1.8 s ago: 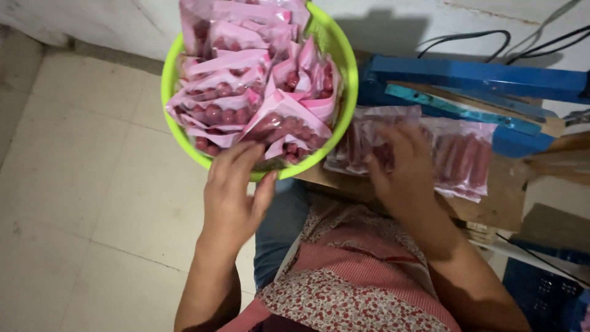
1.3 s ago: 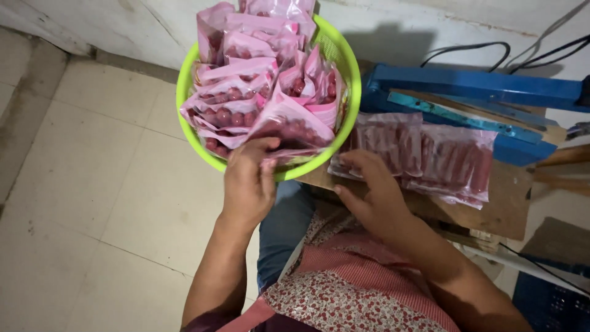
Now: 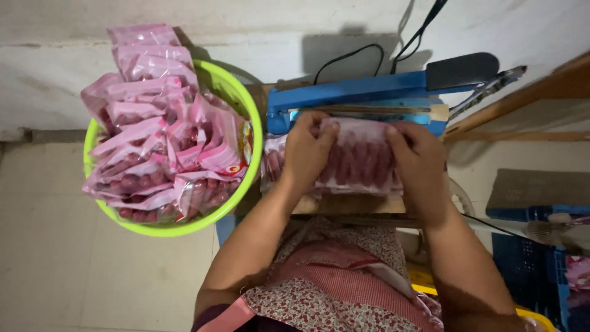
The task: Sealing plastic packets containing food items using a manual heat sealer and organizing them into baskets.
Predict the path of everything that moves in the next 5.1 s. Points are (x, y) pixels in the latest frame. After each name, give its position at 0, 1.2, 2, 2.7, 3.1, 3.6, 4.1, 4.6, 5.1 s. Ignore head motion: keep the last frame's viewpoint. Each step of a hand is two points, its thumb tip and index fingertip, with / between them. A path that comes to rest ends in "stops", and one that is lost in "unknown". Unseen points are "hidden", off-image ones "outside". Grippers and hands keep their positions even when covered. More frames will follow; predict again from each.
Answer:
pink sausage packet: (355, 155) (359, 132) (359, 132) (359, 132) (359, 132) (355, 131) (298, 163) (294, 165) (294, 152)
pink sausage packet: (205, 196) (205, 196) (205, 196) (205, 196) (205, 196) (205, 196) (205, 196) (212, 186) (192, 187)
blue heat sealer arm with black handle: (387, 87) (387, 87) (374, 106) (376, 98) (383, 86) stops
left hand: (333, 127)/(329, 125) (331, 147)/(320, 127) (337, 180)/(333, 165) (329, 242)/(333, 227) (331, 245)/(335, 230) (326, 248)/(331, 234) (288, 245)/(291, 231) (214, 199)/(180, 185) (146, 195)/(147, 202)
right hand: (389, 127)/(386, 131) (445, 90)/(446, 87) (436, 66)/(434, 53) (448, 64)/(459, 57) (425, 118)/(440, 108) (370, 133)/(385, 128) (318, 162)/(333, 133) (300, 194)/(300, 166) (271, 221)/(266, 180)

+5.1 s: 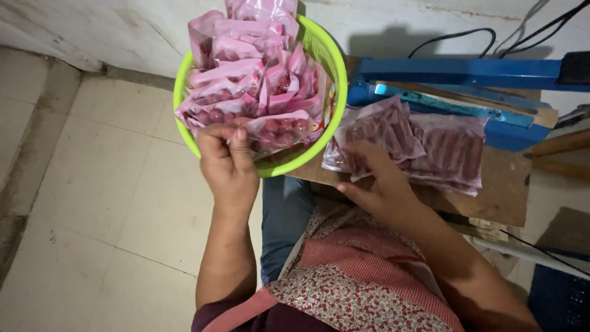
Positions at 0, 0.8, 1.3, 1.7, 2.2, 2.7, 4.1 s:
pink sausage packet: (279, 133) (392, 145) (444, 179) (451, 152) (448, 126) (466, 118) (457, 124)
blue heat sealer arm with black handle: (489, 72) (489, 72) (489, 72) (489, 72) (489, 72) (489, 72) (479, 86)
left hand: (239, 129)/(237, 136) (381, 156)/(354, 109) (416, 166)/(414, 154) (432, 117)/(427, 123) (442, 123)/(437, 108) (441, 115)/(441, 97) (400, 206)/(406, 194)
right hand: (338, 187)/(345, 145) (411, 149)/(411, 141) (494, 169)/(483, 163) (510, 130)/(501, 131) (490, 93)/(490, 111) outside (570, 69)/(575, 61)

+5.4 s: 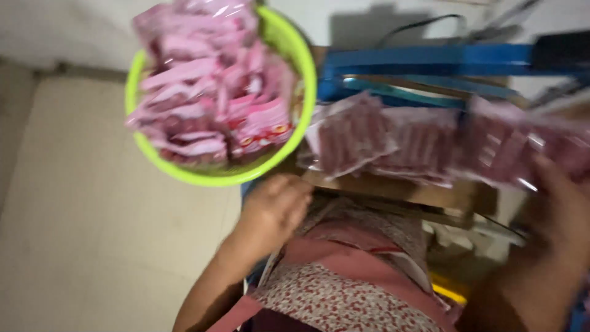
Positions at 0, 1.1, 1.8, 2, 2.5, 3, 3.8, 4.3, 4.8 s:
pink sausage packet: (516, 148) (468, 178) (473, 172) stops
pink sausage packet: (192, 148) (196, 150) (199, 156) (198, 151) (200, 155) (323, 156) (425, 163) (425, 164) (425, 143)
left hand: (303, 198)/(309, 185) (184, 164)/(157, 146) (172, 154)/(153, 161) (188, 185)/(161, 147) (175, 155)/(162, 158) (298, 155)/(275, 142) (402, 167)/(404, 147) (400, 174)/(384, 163) (399, 121)/(393, 108)
right hand: (533, 154)/(573, 129) (473, 178)/(499, 171) (349, 203)/(353, 169) (339, 205)/(339, 173) (321, 205)/(317, 160) (353, 140)/(349, 137) (469, 159)/(448, 149) (490, 160)/(464, 154) (480, 120)/(471, 120)

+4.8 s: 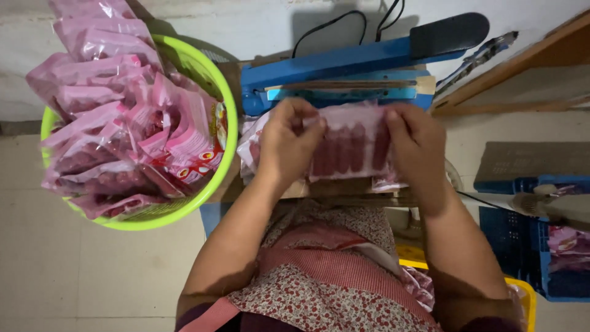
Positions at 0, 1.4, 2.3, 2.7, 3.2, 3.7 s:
pink sausage packet: (348, 141) (350, 104) (348, 108) stops
blue heat sealer arm with black handle: (369, 58) (369, 58) (355, 76) (356, 79) (355, 72) (369, 49)
left hand: (322, 125)/(314, 114) (321, 141)/(324, 124) (317, 174)/(317, 158) (337, 181)/(338, 167) (342, 235)/(336, 207) (338, 236)/(338, 215)
right hand: (391, 110)/(384, 111) (332, 140)/(341, 95) (415, 30)/(418, 9) (418, 38)/(413, 10) (434, 30)/(432, 21) (407, 94)/(419, 85)

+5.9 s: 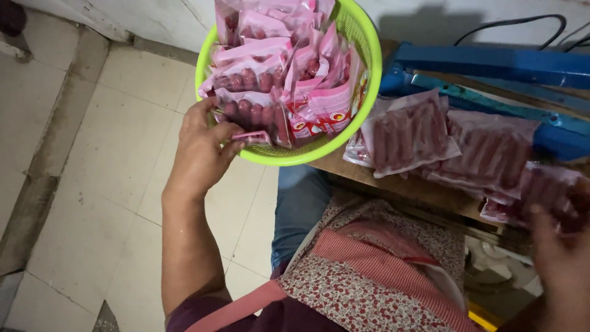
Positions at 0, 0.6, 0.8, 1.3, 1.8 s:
pink sausage packet: (247, 137) (336, 159) (389, 175) (439, 169) (479, 153)
left hand: (245, 143)/(241, 129) (325, 159)/(322, 159) (376, 167)/(366, 154) (420, 153)/(420, 141) (465, 113)/(459, 116)
right hand: (528, 208)/(562, 185) (354, 216)/(379, 132) (382, 186)/(386, 170) (474, 170)/(472, 149) (552, 143)/(538, 140)

